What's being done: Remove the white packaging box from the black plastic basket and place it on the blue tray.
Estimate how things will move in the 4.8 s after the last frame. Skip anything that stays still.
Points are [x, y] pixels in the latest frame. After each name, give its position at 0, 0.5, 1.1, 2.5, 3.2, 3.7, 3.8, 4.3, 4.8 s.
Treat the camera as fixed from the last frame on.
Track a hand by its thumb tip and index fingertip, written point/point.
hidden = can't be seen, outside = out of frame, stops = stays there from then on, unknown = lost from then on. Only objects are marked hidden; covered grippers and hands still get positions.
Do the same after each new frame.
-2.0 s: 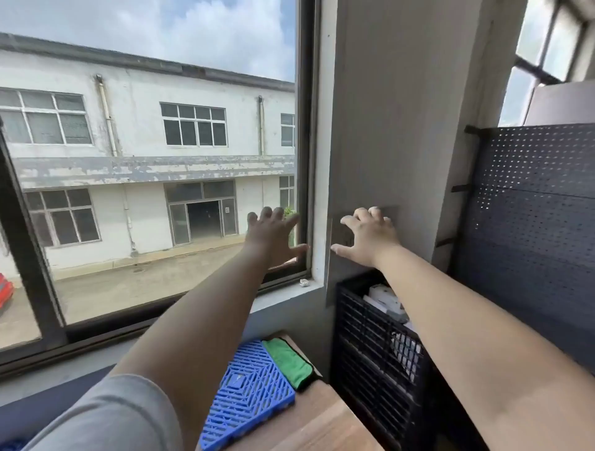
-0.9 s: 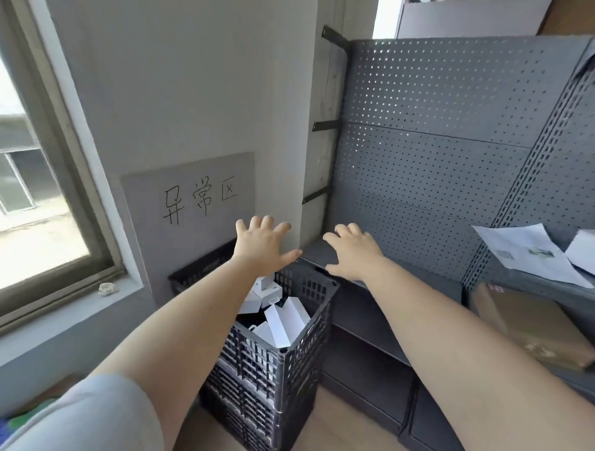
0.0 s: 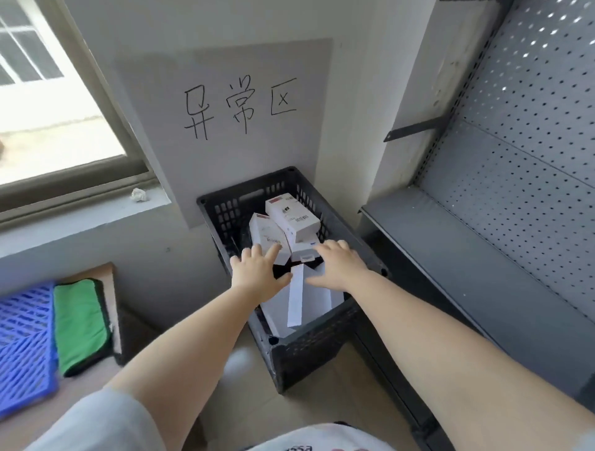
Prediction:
white box with red logo and one barcode: [268, 235] [268, 235] [269, 241] [245, 190] [174, 199] [90, 292] [52, 323] outside hidden
left hand: [291, 270]/[277, 243] [298, 277]/[279, 255] [275, 257]/[256, 235] [246, 203]/[240, 197] [188, 215]/[182, 208] [114, 322]/[100, 317] [78, 360]/[60, 356] outside unknown
right hand: [305, 277]/[314, 246] [304, 261]/[304, 237] [281, 244]/[286, 239] [270, 192]/[261, 188] [217, 193]/[204, 193] [147, 276]/[124, 275] [117, 305]/[88, 302] outside unknown

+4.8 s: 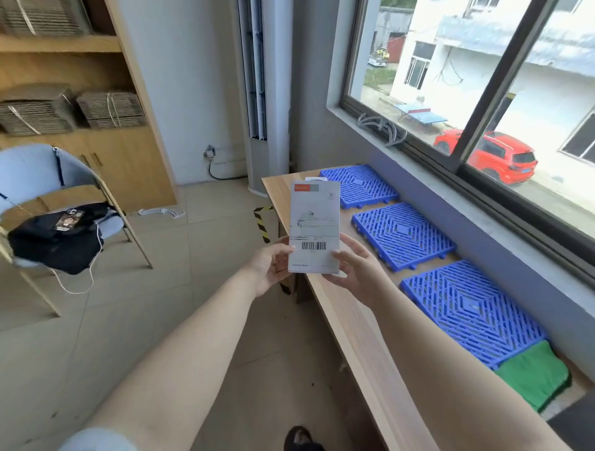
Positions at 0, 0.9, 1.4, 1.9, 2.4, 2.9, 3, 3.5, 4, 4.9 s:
white box with red logo and one barcode: [314, 227] [252, 150] [285, 137] [329, 136] [343, 151] [349, 165] stops
left hand: [293, 252]/[296, 243] [238, 162]/[243, 161] [269, 143]/[276, 141] [313, 140]/[323, 135] [328, 149]/[336, 148] [337, 161]/[344, 162] [339, 162]/[346, 163] [343, 164]/[348, 165] [343, 158]/[350, 158] [354, 168]/[367, 167]
right hand: [330, 253]/[334, 235] [261, 161]/[262, 153] [285, 144]/[291, 141] [329, 145]/[335, 141] [338, 159]/[345, 159] [342, 170]/[350, 172] [344, 171]/[352, 173] [348, 172]/[355, 175] [344, 164]/[356, 164] [349, 178]/[368, 179]

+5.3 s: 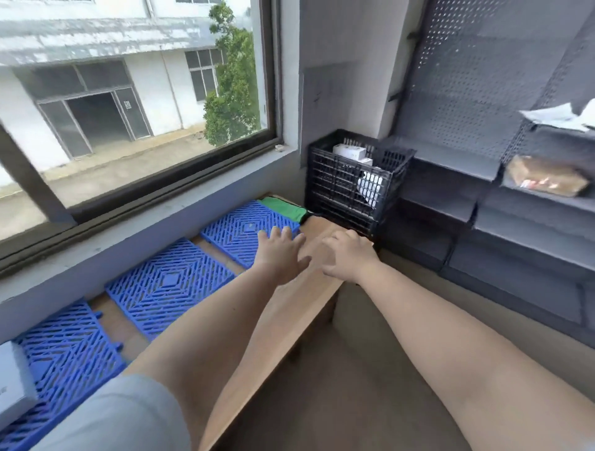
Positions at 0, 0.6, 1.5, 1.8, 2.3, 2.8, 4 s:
left hand: [311, 256]/[299, 236] [421, 240]/[414, 224] [447, 182]/[444, 176] [456, 152]/[450, 144] [423, 145]/[416, 141] [383, 134]/[376, 130] [359, 149]/[348, 154]
right hand: [318, 267]/[321, 240] [428, 252]/[433, 236] [458, 192]/[462, 181] [475, 152]/[476, 140] [438, 142]/[435, 133] [402, 132]/[397, 124] [365, 151]/[357, 148]

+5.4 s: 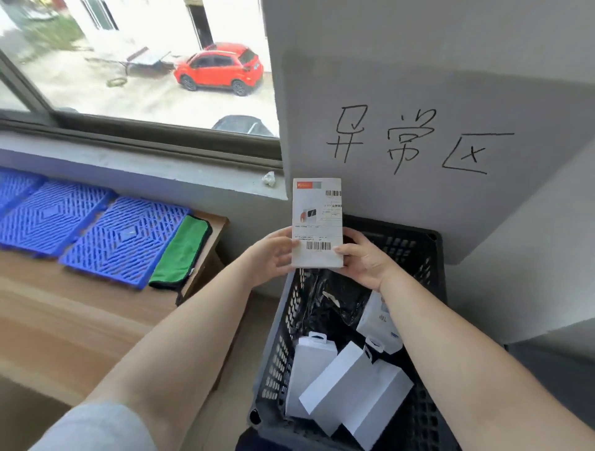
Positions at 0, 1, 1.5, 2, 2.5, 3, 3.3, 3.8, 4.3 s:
white box with product picture and two barcodes: [317, 222] outside outside outside outside outside outside outside outside
left hand: [301, 247]/[304, 232] outside outside outside outside outside outside outside outside
right hand: [333, 252]/[333, 231] outside outside outside outside outside outside outside outside

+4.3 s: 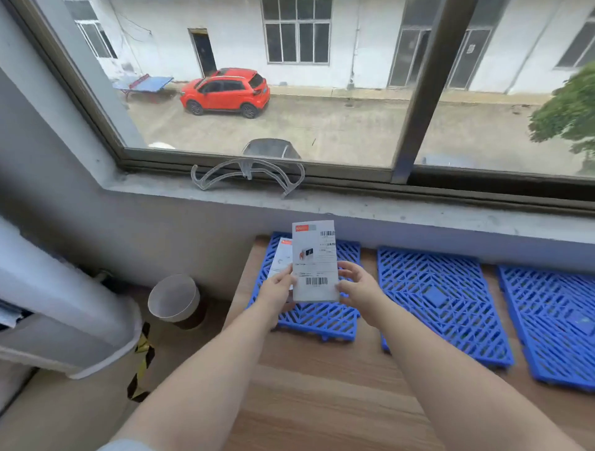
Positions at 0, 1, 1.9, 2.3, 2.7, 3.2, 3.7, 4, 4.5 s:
left hand: [293, 279]/[297, 264] [307, 278]/[305, 269] [292, 274]/[297, 262] [299, 275]/[303, 261] [327, 283]/[325, 263] [431, 304]/[435, 267] outside outside outside
right hand: [336, 285]/[333, 265] [338, 291]/[341, 271] [335, 294]/[338, 275] [335, 286]/[338, 262] [337, 296]/[343, 275] [475, 344]/[481, 306] outside outside unknown

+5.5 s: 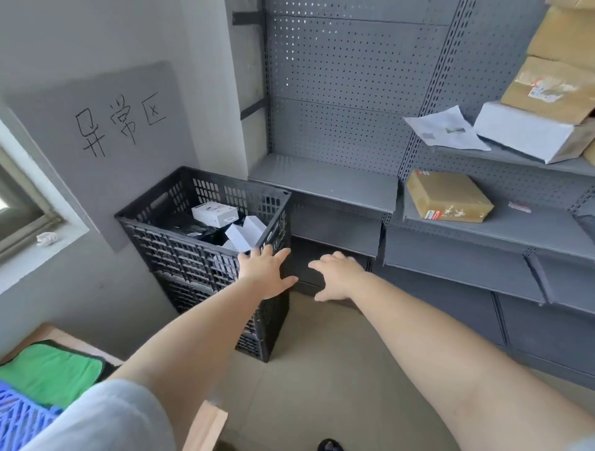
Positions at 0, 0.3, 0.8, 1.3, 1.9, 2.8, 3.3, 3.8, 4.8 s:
white box with product picture and blue mark: [215, 214] [215, 214] [215, 214] [215, 214] [214, 214] [204, 214] [167, 179] [159, 183] [121, 234]
left hand: [297, 275]/[287, 243] [309, 230]/[298, 208] [272, 206]/[258, 192] [235, 198]/[221, 191] [217, 203]/[204, 206] [206, 200]/[202, 209] [185, 172]/[173, 175] [184, 152]/[160, 167] [125, 210]/[133, 206]
right hand: [314, 296]/[309, 263] [319, 234]/[313, 211] [281, 204]/[269, 189] [244, 196]/[235, 187] [229, 202]/[221, 196] [220, 193]/[216, 193] [189, 156]/[185, 159] [183, 165]/[178, 157] [149, 201]/[139, 224]

